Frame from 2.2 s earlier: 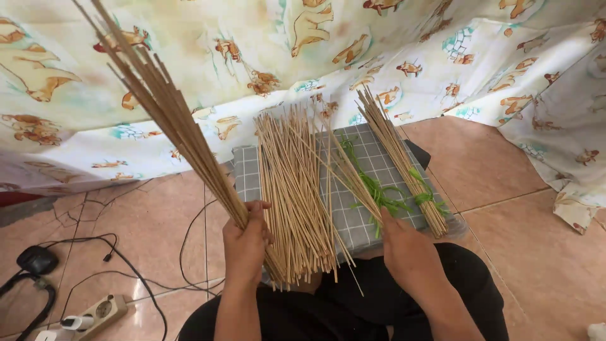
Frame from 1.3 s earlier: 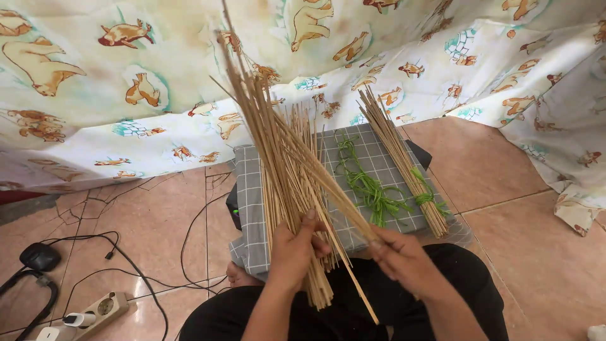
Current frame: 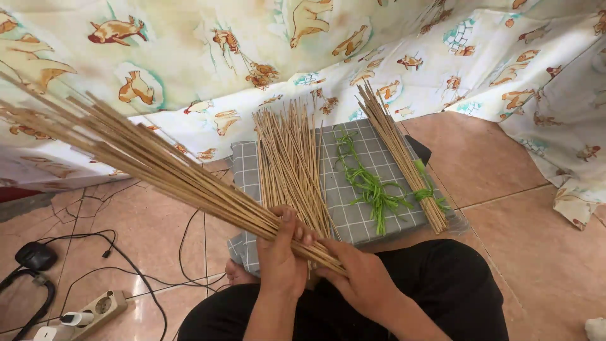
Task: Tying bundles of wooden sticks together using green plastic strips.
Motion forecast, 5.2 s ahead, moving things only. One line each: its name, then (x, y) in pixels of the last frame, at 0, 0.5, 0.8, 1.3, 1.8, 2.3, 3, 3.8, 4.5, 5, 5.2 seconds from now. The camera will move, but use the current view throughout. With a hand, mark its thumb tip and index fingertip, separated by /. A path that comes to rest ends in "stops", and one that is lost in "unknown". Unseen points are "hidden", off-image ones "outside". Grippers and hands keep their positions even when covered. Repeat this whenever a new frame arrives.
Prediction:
bundle of wooden sticks: (194, 185) (199, 188) (195, 176) (158, 163) (195, 129) (176, 146) (224, 173) (142, 187) (149, 174) (156, 169) (156, 168)
single wooden stick: hidden hidden hidden (342, 241) (340, 234) (362, 195) (258, 170) hidden hidden hidden hidden
left hand: (288, 213)/(289, 212) (305, 217)/(303, 214) (329, 223)/(330, 214) (283, 211)/(286, 208) (261, 195)/(263, 196) (258, 200)/(269, 214) (300, 211)/(310, 209) (247, 199)/(254, 191) (251, 197)/(259, 190) (256, 203)/(264, 197) (257, 208)/(265, 208)
right hand: (322, 274)/(324, 241) (374, 231)/(330, 224) (369, 225)/(336, 229) (349, 231)/(348, 221) (346, 254)/(341, 230) (391, 236)/(388, 224) (333, 259)/(326, 248) (336, 241)/(344, 229) (366, 241)/(360, 241) (359, 250)/(353, 240) (379, 231)/(374, 235)

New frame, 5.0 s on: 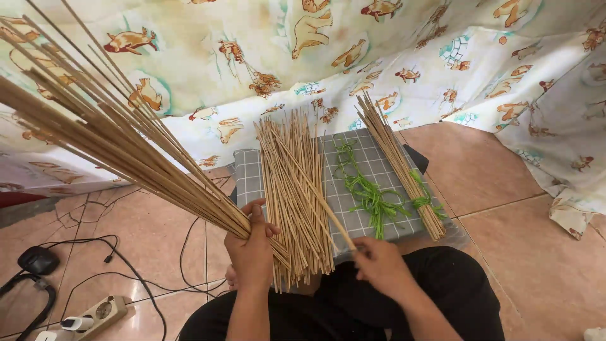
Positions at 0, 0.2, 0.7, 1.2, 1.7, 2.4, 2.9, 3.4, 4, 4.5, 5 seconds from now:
bundle of wooden sticks: (161, 175) (162, 174) (212, 184) (205, 194) (157, 182) (159, 170) (211, 173) (215, 182) (132, 199) (206, 124) (342, 134)
green plastic strip: (373, 197) (373, 197) (373, 197) (373, 197) (373, 197) (373, 197) (373, 197) (373, 197) (373, 197) (369, 174) (363, 192)
single wooden stick: (320, 197) (329, 186) (297, 206) hidden hidden hidden hidden hidden hidden hidden hidden
left hand: (257, 209)/(265, 203) (258, 213)/(266, 214) (292, 219)/(299, 202) (312, 225)/(319, 218) (267, 210)/(274, 207) (256, 208)/(267, 206) (283, 210)/(293, 202) (309, 221)/(316, 212) (248, 198)/(253, 192) (271, 189)/(279, 192) (341, 210)/(337, 221)
right hand: (358, 257)/(352, 247) (378, 238)/(372, 242) (357, 264)/(345, 256) (333, 250)/(323, 244) (355, 238)/(352, 223) (365, 244)/(363, 232) (378, 248)/(374, 237) (311, 282)/(313, 245) (372, 190)/(369, 178) (379, 153)/(372, 150) (365, 207)/(365, 198)

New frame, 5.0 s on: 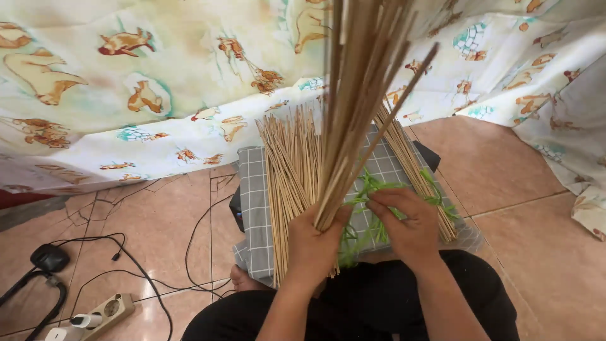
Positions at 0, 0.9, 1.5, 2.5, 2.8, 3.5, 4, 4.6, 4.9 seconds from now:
bundle of wooden sticks: (348, 133) (153, 164) (141, 171) (210, 170) (211, 165) (186, 240) (245, 281) (233, 294) (224, 305)
green plastic strip: (369, 197) (361, 196) (269, 220) (389, 256) (402, 261) (420, 256) (387, 197) (412, 220) (400, 202)
left hand: (346, 213)/(342, 223) (248, 205)/(259, 208) (249, 204)/(261, 207) (301, 216)/(309, 233) (310, 221)/(317, 251) (323, 273)/(317, 270) (353, 264)/(332, 252) (379, 299)/(336, 284) (361, 278)/(349, 280)
right hand: (372, 209)/(372, 199) (520, 186)/(514, 184) (586, 209)/(594, 211) (324, 291)/(322, 275) (336, 289)/(339, 295) (338, 290)/(342, 284) (437, 217)/(355, 228) (470, 241)/(373, 245) (436, 206)/(398, 153)

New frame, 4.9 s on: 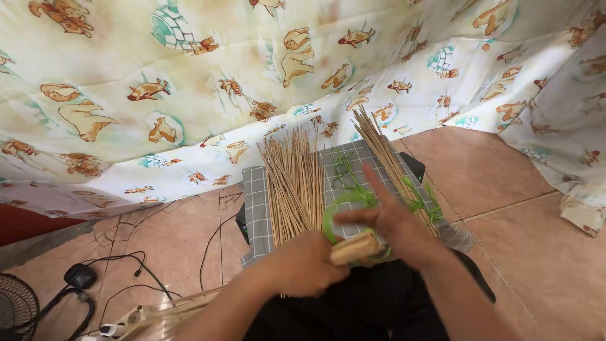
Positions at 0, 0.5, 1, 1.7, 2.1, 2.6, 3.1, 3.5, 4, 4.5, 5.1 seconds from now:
bundle of wooden sticks: (223, 298) (175, 272) (173, 270) (201, 275) (200, 283) (196, 297) (196, 313) (211, 320) (234, 324) (220, 337) (319, 306)
green plastic strip: (341, 207) (350, 233) (343, 246) (383, 298) (365, 276) (353, 279) (340, 272) (362, 276) (366, 317) (351, 319) (337, 263)
left hand: (334, 274)/(327, 278) (310, 255)/(306, 248) (303, 239)/(297, 244) (333, 275)/(325, 279) (331, 264)/(326, 270) (325, 268)/(320, 271) (308, 266)/(305, 269) (325, 282)/(316, 275) (342, 303)/(334, 301) (334, 321)/(323, 313) (322, 243)/(341, 261)
right hand: (384, 210)/(367, 168) (382, 266)/(365, 255) (359, 305)/(358, 298) (378, 255)/(370, 249) (392, 319)/(386, 312) outside/(381, 340) outside/(371, 337) (349, 300)/(340, 295) (350, 266)/(351, 267) (342, 278)/(343, 281) (346, 270)/(348, 277)

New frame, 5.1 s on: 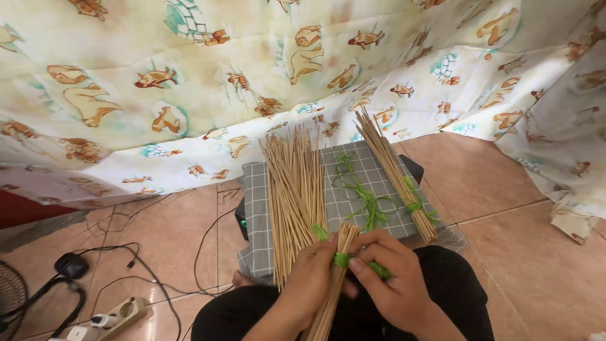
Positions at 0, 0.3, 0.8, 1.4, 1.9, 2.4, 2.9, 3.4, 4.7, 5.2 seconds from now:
bundle of wooden sticks: (327, 303) (323, 279) (316, 295) (324, 283) (331, 284) (331, 285) (330, 280) (330, 292) (330, 279) (323, 282)
green plastic strip: (345, 260) (330, 234) (331, 252) (346, 242) (345, 239) (345, 240) (348, 234) (347, 232) (340, 231) (334, 233)
left hand: (329, 240)/(348, 258) (320, 224)/(326, 226) (342, 247)/(338, 237) (340, 219)/(328, 232) (339, 220)/(337, 241) (341, 232)/(341, 241) (343, 227)/(347, 231) (347, 237)/(345, 225) (333, 224)/(335, 229) (316, 222)/(317, 233)
right hand: (355, 267)/(356, 274) (350, 237)/(340, 231) (332, 239)/(321, 234) (345, 248)/(338, 245) (348, 230)/(343, 238) (353, 222)/(341, 225) (353, 224)/(343, 220) (355, 220)/(347, 217) (350, 235)/(351, 239) (359, 240)/(360, 242)

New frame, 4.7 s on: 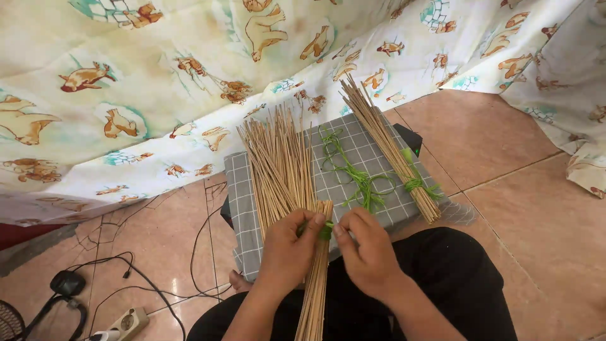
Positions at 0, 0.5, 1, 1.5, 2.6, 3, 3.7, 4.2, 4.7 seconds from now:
bundle of wooden sticks: (315, 289) (312, 289) (354, 283) (453, 124) (393, 143) (385, 151) stops
green plastic strip: (324, 231) (321, 231) (367, 206) (489, 232) (468, 201) (428, 199) stops
left hand: (318, 222)/(322, 226) (302, 218)/(305, 230) (273, 216)/(286, 225) (246, 214)/(258, 210) (281, 218)/(265, 209) (306, 218)/(268, 202) (291, 227)/(275, 206) stops
right hand: (338, 233)/(341, 237) (352, 235)/(354, 236) (371, 225)/(367, 216) (486, 194)/(493, 184) (407, 180)/(427, 157) (316, 237)/(334, 204) (304, 256)/(323, 216) (299, 256)/(318, 219) (310, 254)/(338, 216)

